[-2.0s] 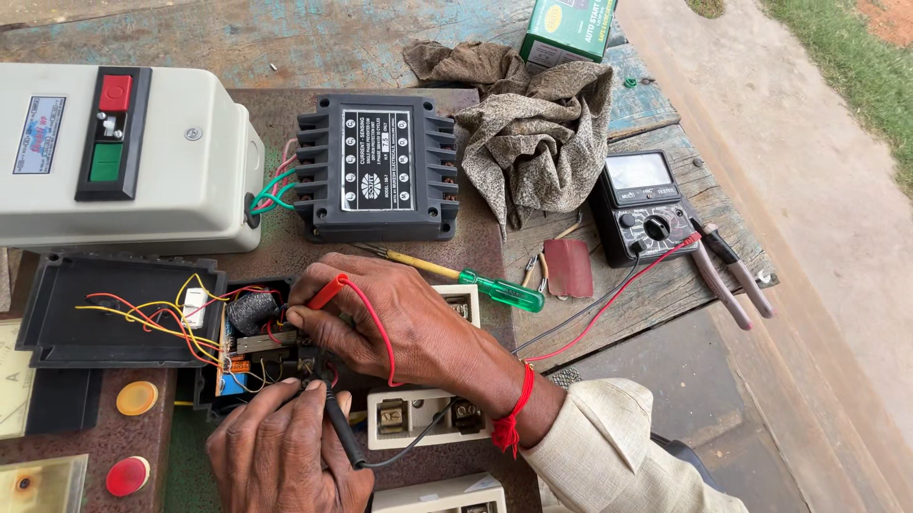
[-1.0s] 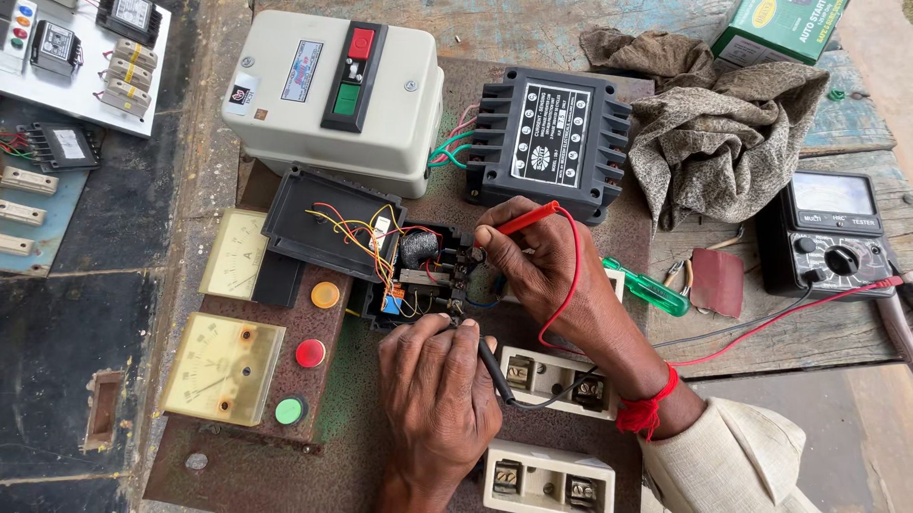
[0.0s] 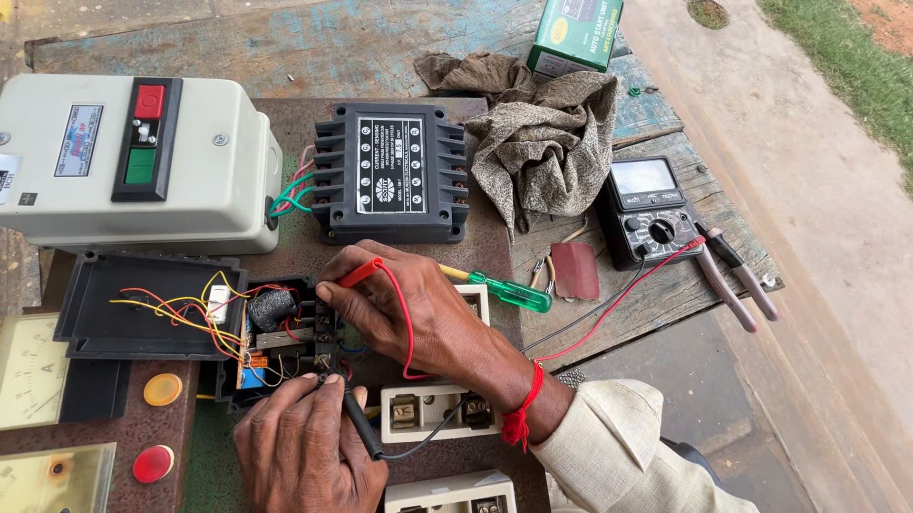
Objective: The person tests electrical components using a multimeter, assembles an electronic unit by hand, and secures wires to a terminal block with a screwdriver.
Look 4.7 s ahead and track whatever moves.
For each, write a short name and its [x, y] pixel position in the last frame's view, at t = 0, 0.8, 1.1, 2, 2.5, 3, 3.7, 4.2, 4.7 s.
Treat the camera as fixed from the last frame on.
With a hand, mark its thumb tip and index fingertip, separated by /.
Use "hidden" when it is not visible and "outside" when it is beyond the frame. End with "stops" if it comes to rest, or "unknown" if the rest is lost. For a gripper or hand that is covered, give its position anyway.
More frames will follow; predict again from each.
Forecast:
red multimeter probe: [358, 275] [384, 267] [378, 273] [380, 272] [376, 278] [369, 282] [365, 292] [346, 302] [345, 308]
black multimeter probe: [361, 423] [378, 418] [380, 418] [380, 419] [381, 418] [383, 416] [383, 419] [368, 423] [370, 423]
left hand: [355, 396]/[337, 379] [371, 390]/[346, 374] [373, 387]/[348, 373] [371, 388]/[349, 370] [374, 387]/[351, 370] [373, 387]/[350, 370] [373, 389]/[351, 372] [349, 395]/[343, 374] [351, 397]/[344, 372]
right hand: [322, 296]/[333, 286] [335, 296]/[349, 295] [331, 302]/[346, 294] [332, 308]/[346, 299] [332, 312]/[348, 307] [327, 316]/[344, 306] [324, 328]/[333, 313] [314, 334]/[328, 319] [315, 339]/[325, 318]

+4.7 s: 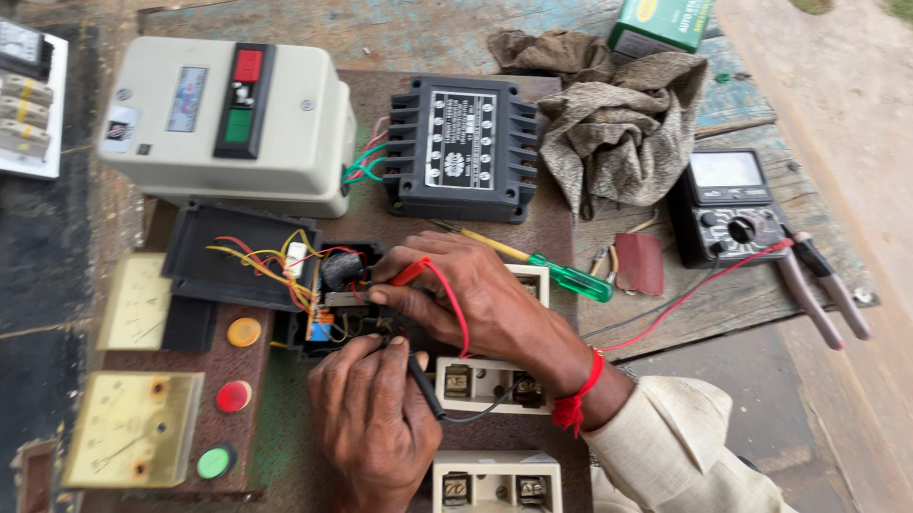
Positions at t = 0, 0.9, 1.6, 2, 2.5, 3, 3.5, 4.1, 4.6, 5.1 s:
red multimeter probe: [407, 274] [431, 255] [420, 257] [462, 219] [434, 241] [433, 242] [428, 242] [439, 236] [437, 239] [429, 245]
black multimeter probe: [424, 386] [437, 382] [428, 385] [436, 384] [437, 383] [436, 385] [428, 383] [435, 391] [432, 362] [437, 329]
left hand: [406, 360]/[402, 335] [428, 357]/[408, 335] [413, 362]/[404, 336] [428, 354]/[408, 335] [430, 354]/[410, 332] [420, 358]/[408, 334] [411, 359]/[404, 333] [424, 359]/[408, 337] [422, 344]/[410, 319] [427, 330]/[409, 303]
right hand: [378, 300]/[387, 282] [389, 279]/[395, 262] [383, 277]/[389, 260] [406, 238]/[408, 238] [394, 262]/[397, 243] [394, 259]/[399, 243] [391, 261]/[393, 245] [396, 253]/[399, 239] [395, 256]/[400, 246] [392, 264]/[397, 250]

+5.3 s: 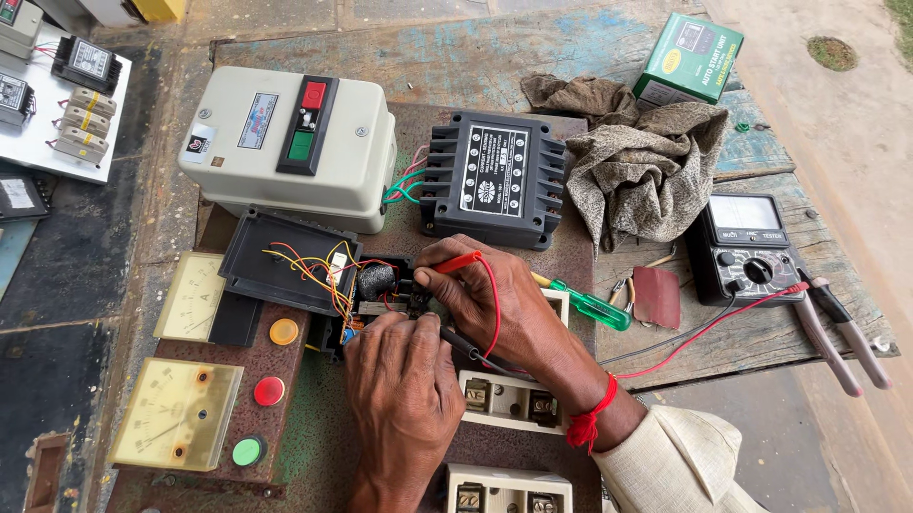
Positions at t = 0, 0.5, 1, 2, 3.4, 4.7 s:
red multimeter probe: [455, 264] [451, 266] [451, 264] [766, 187] hidden [726, 239]
black multimeter probe: [456, 342] [458, 341] [464, 336] [713, 177] hidden [713, 225]
black plastic cover with white switch: [290, 262] [290, 262] [290, 262] [290, 262] [309, 265] [385, 299]
left hand: [448, 343]/[434, 316] [445, 341]/[434, 314] [446, 336]/[435, 312] [400, 352]/[371, 325] [277, 270]/[260, 248] [380, 352]/[373, 277]
right hand: [418, 279]/[423, 267] [418, 280]/[420, 270] [416, 279]/[420, 263] [741, 189]/[745, 156] [539, 323]/[539, 291] [411, 295]/[424, 234]

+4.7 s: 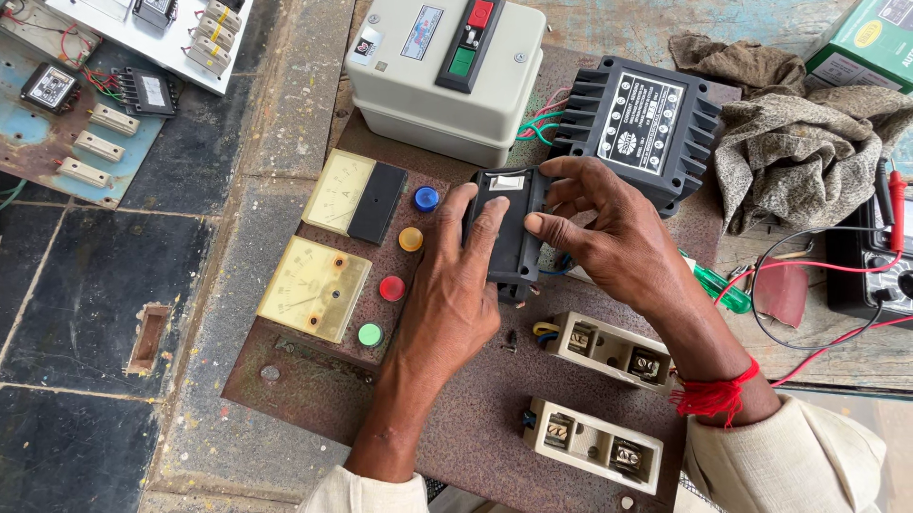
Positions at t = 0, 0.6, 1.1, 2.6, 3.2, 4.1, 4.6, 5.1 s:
small metal screw: [480, 341] [480, 341] [480, 341] hidden hidden hidden [509, 291] [503, 289]
left hand: [484, 278]/[501, 201] [478, 288]/[509, 199] [484, 289]/[504, 209] [514, 287]/[492, 221] [502, 280]/[488, 227] [491, 277]/[489, 233] [497, 285]/[498, 252] [496, 287]/[501, 252]
right hand: [531, 225]/[546, 171] [557, 213]/[550, 177] [568, 206]/[553, 178] [531, 214]/[541, 178] [516, 364]/[513, 346] [518, 359]/[518, 338] [520, 290]/[525, 277] [522, 297]/[523, 285]

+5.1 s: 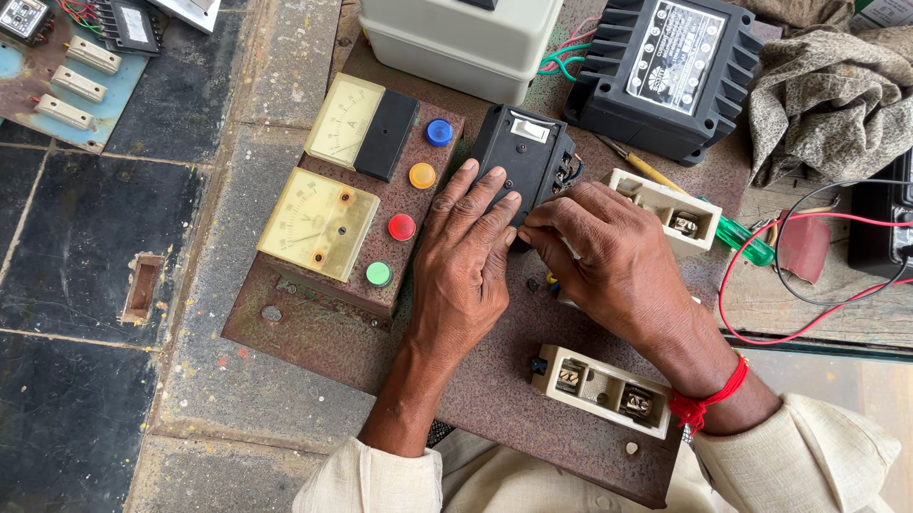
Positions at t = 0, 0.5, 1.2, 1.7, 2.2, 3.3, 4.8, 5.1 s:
left hand: [507, 233]/[514, 196] [508, 232]/[514, 198] [506, 234]/[510, 197] [507, 234]/[511, 197] [492, 229]/[513, 198] [521, 206]/[505, 174] [522, 205]/[506, 170] [502, 201]/[492, 167]
right hand: [536, 242]/[538, 229] [541, 238]/[536, 218] [539, 246]/[529, 226] [539, 244]/[529, 220] [526, 312]/[519, 292] [505, 102]/[505, 98] [502, 100]/[500, 95] [643, 78]/[630, 64]

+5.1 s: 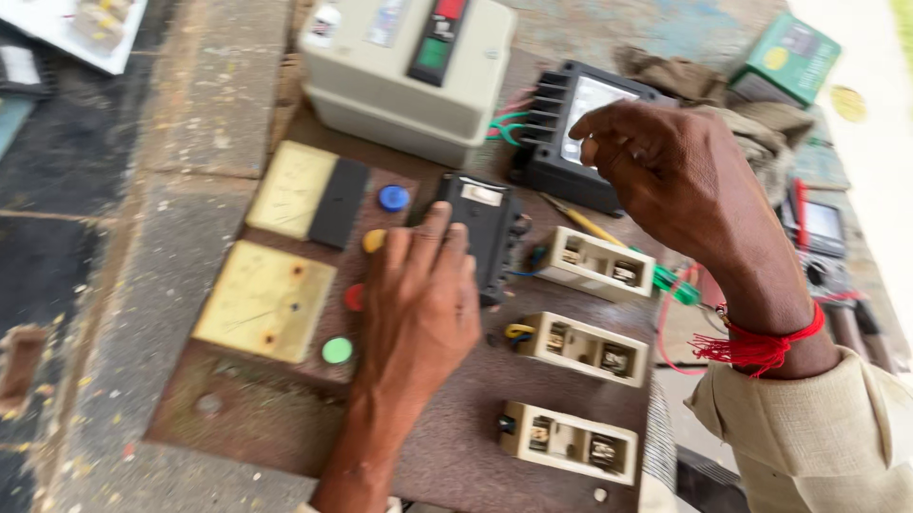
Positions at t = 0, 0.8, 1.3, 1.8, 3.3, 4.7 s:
black plastic cover with white switch: [474, 235] [494, 234] [506, 249] [490, 240] stops
green-handled screwdriver: [628, 252] [656, 241] [661, 198] [570, 173] [534, 231] [521, 239]
left hand: [468, 264]/[457, 229] [478, 257]/[469, 239] [492, 244]/[487, 187] [498, 202]/[487, 197] [529, 289]/[522, 259] [525, 285]/[522, 263]
right hand: [600, 153]/[586, 138] [694, 269]/[699, 249] [708, 239]/[718, 197] [699, 235]/[739, 172] [533, 274]/[503, 208] [502, 289]/[514, 246]

